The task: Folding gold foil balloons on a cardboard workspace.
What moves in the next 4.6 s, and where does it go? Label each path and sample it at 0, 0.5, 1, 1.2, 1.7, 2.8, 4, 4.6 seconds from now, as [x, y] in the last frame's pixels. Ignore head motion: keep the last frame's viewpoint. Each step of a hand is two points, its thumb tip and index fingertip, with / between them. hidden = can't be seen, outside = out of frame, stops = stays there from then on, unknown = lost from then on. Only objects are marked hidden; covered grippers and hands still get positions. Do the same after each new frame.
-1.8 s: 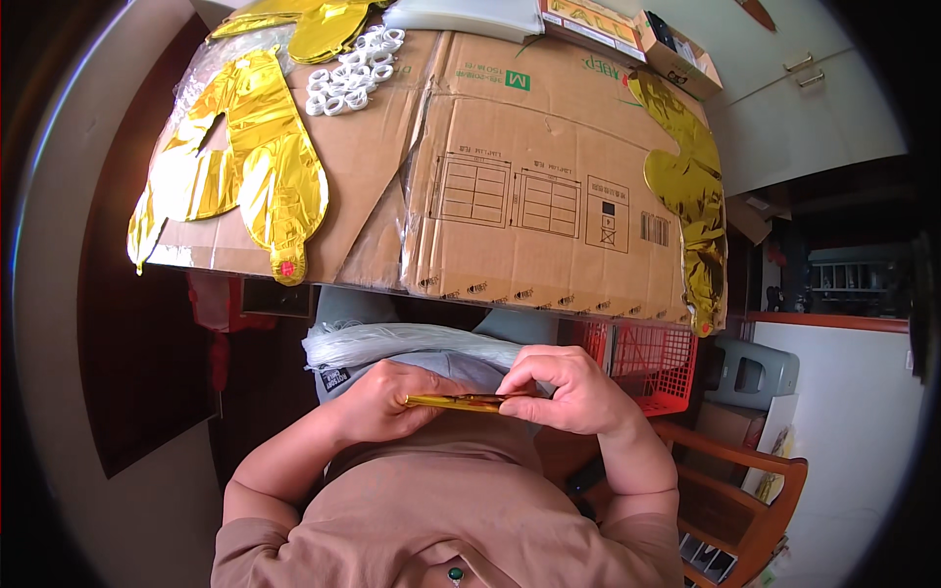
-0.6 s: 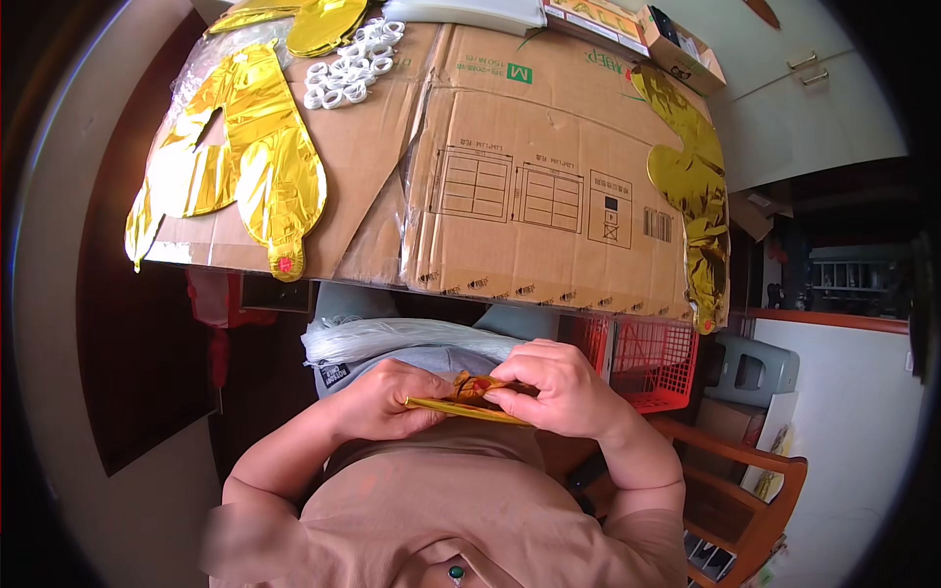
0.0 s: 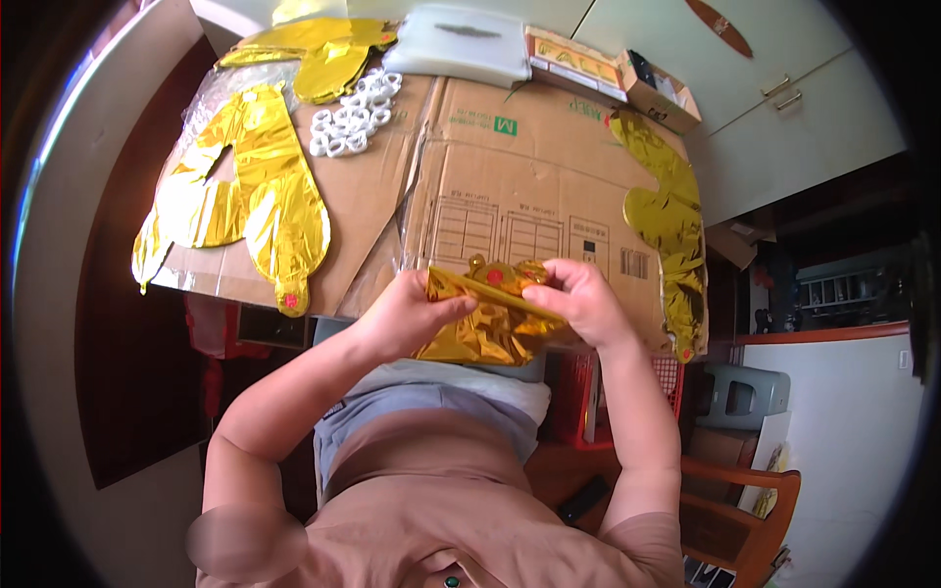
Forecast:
stack of gold foil balloons: [485, 316] [487, 286] [485, 287] [495, 291] [487, 295] [467, 309] [480, 297] [475, 296]
left hand: [473, 300]/[481, 297] [489, 323]/[515, 292] [499, 329]/[514, 292] [480, 277]/[491, 247] [465, 270]/[472, 244] [454, 276]/[457, 252] [475, 248]/[477, 247] [472, 242]/[478, 241]
right hand: [524, 293]/[520, 289] [514, 254]/[521, 249] [504, 251]/[508, 243] [504, 254]/[508, 243] [516, 258]/[500, 245] [497, 267]/[505, 256] [502, 249]/[503, 238] [510, 277]/[512, 253]

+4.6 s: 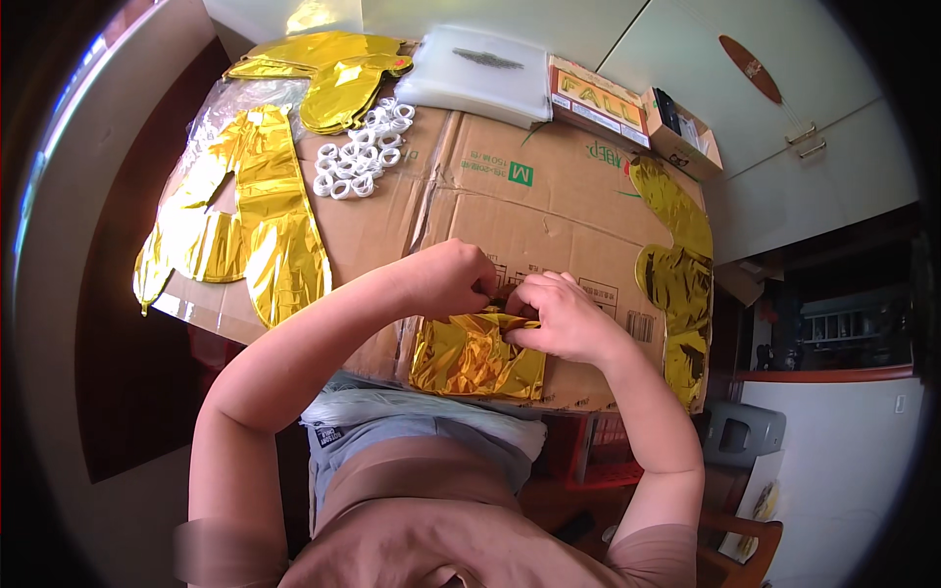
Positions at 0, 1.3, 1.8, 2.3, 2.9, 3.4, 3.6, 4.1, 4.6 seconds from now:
stack of gold foil balloons: [476, 354] [471, 370] [470, 373] [473, 376] stops
left hand: [477, 300]/[483, 297] [481, 315]/[492, 297] [477, 320]/[490, 311] [479, 333]/[497, 321] [470, 348]/[501, 330] [448, 348]/[474, 320] [422, 365]/[468, 345] [456, 347]/[493, 331] [455, 351]/[495, 339]
right hand: [513, 338]/[517, 312] [519, 356]/[522, 349] [517, 355]/[521, 350] [517, 347]/[517, 341] [512, 350]/[513, 346] stops

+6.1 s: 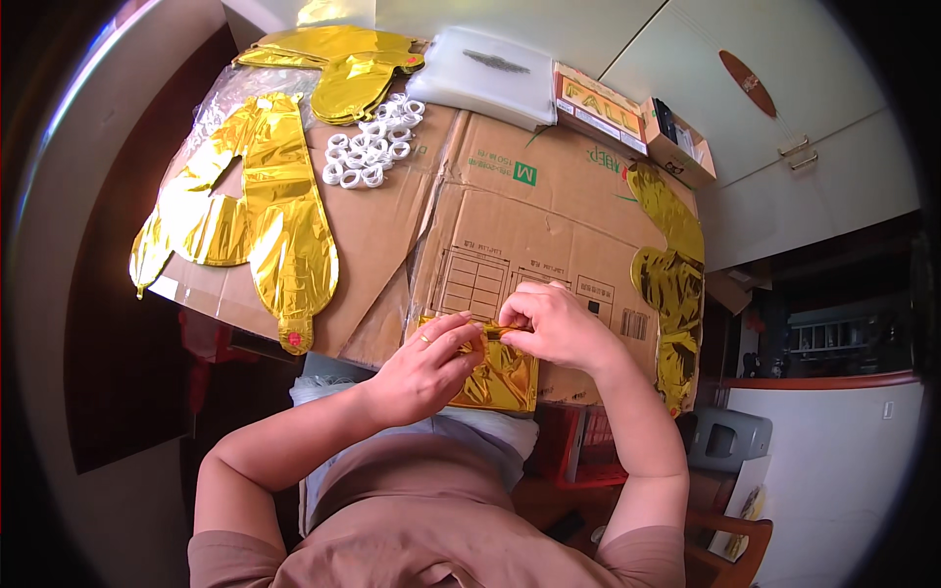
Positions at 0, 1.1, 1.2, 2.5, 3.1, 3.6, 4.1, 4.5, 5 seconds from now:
stack of gold foil balloons: [488, 367] [490, 368] [492, 368] [490, 366] [468, 361] [472, 372] [472, 354] [507, 324] [493, 320]
left hand: [461, 373]/[480, 353] [465, 394]/[482, 355] [468, 395]/[485, 356] [479, 393]/[487, 341] [463, 394]/[473, 387] [465, 391]/[479, 382] [448, 380]/[476, 388] [489, 345]/[501, 299] [481, 342]/[473, 282]
right hand: [505, 340]/[513, 322] [505, 333]/[513, 321] [505, 333]/[513, 321] [512, 341]/[508, 316] [504, 329]/[512, 325] [501, 332]/[511, 328] [504, 311]/[501, 307] [521, 275]/[516, 272] [515, 278]/[513, 274]

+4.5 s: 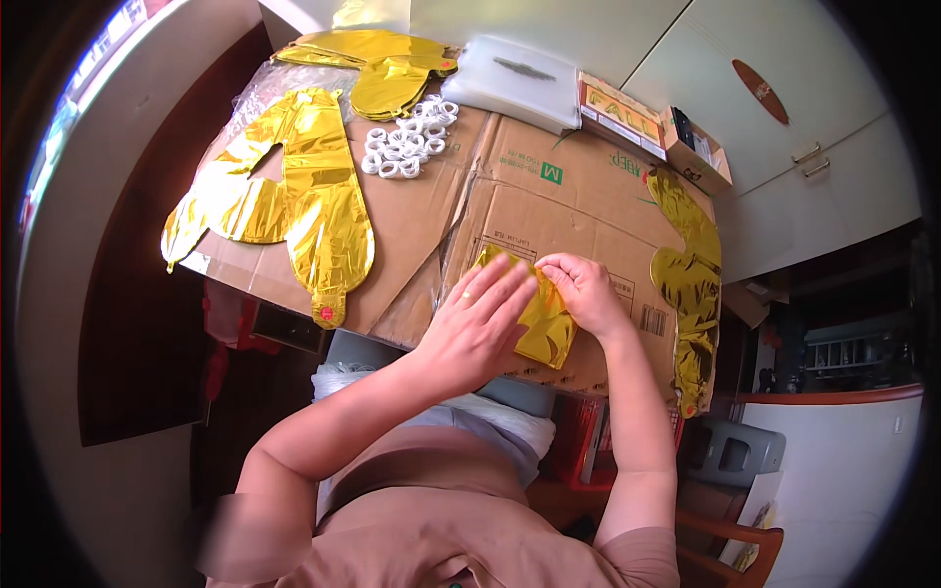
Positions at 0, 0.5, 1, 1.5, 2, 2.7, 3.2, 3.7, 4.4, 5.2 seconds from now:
stack of gold foil balloons: [532, 312] [519, 309] [527, 313] [524, 312] [524, 313] [526, 314] [512, 308] [512, 309] [496, 338] [506, 334]
left hand: [515, 330]/[528, 284] [506, 330]/[501, 271] [504, 326]/[515, 263] [527, 331]/[552, 283] [535, 343]/[551, 281] [535, 341]/[553, 280] [457, 320]/[485, 303] [474, 406]/[485, 384] [443, 374]/[464, 368] [461, 384]/[476, 372]
right hand: [546, 266]/[542, 264] [541, 269]/[539, 266] [584, 334]/[590, 317] [580, 349]/[581, 338] [561, 365]/[568, 359] [564, 364]/[563, 351] [574, 298]/[583, 289] [566, 304]/[575, 299] [516, 429]/[532, 411] [541, 375]/[545, 365]

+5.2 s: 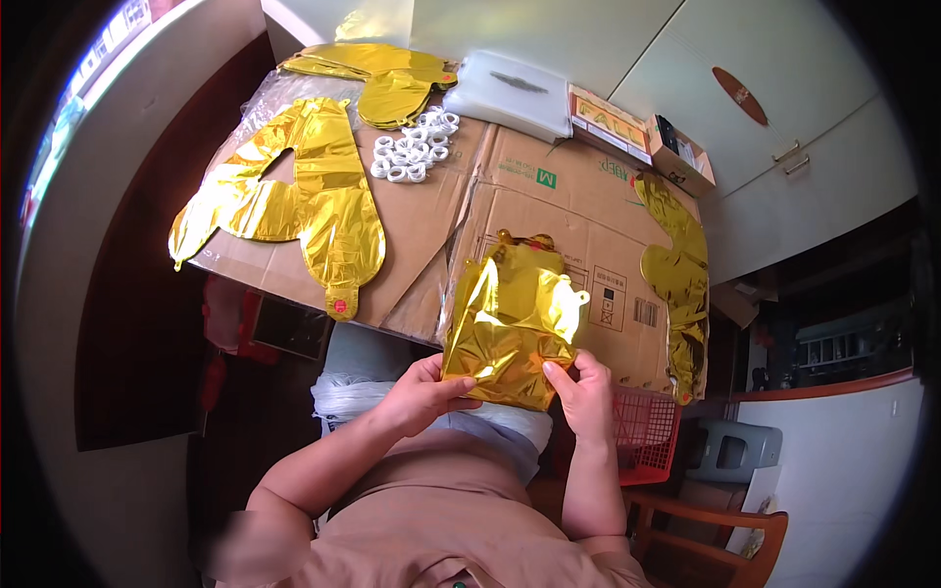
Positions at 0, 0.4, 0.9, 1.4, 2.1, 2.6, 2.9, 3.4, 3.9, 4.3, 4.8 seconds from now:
stack of gold foil balloons: [510, 326] [499, 363] [516, 332] [526, 258] [540, 268] [521, 269] [514, 271] [521, 279] [531, 274] [538, 276] [539, 276]
left hand: [469, 375]/[482, 364] [453, 368]/[475, 361] [482, 337]/[486, 297] [498, 250]/[482, 190] [498, 256]/[490, 238] [451, 273]/[453, 233] [465, 279]/[469, 242] [502, 274]/[504, 250] [503, 275]/[501, 251] [504, 275]/[506, 251] [509, 279]/[512, 253]
right hand: [545, 364]/[548, 355] [546, 416]/[546, 405] [583, 318]/[575, 298] [563, 236]/[583, 216] [625, 278]/[631, 279] [631, 275]/[635, 273] [583, 269]/[613, 248] [544, 206]/[549, 192] [602, 188]/[597, 192] [596, 200]/[605, 195] [597, 200]/[605, 190]

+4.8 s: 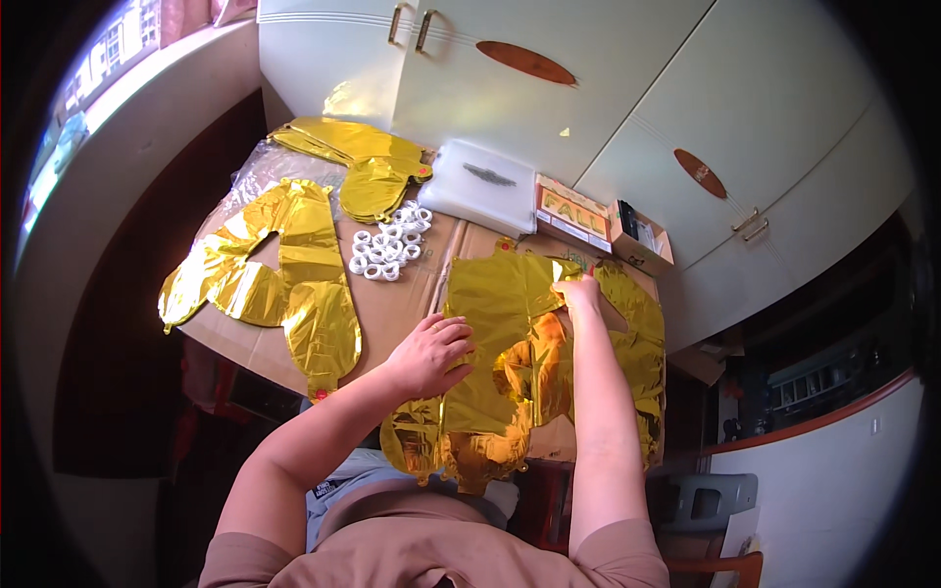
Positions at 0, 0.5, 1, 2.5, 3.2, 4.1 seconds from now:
stack of gold foil balloons: [497, 362] [490, 361] [485, 362] stops
left hand: [468, 370]/[472, 346] [462, 370]/[468, 345] [461, 369]/[466, 345] [471, 342]/[469, 297] [471, 336]/[471, 290] [443, 388]/[450, 343]
right hand: [554, 285]/[562, 275] [548, 279]/[554, 274] [498, 368]/[514, 333] [541, 281]/[554, 263] [507, 256]/[520, 237] [489, 257]/[502, 252]

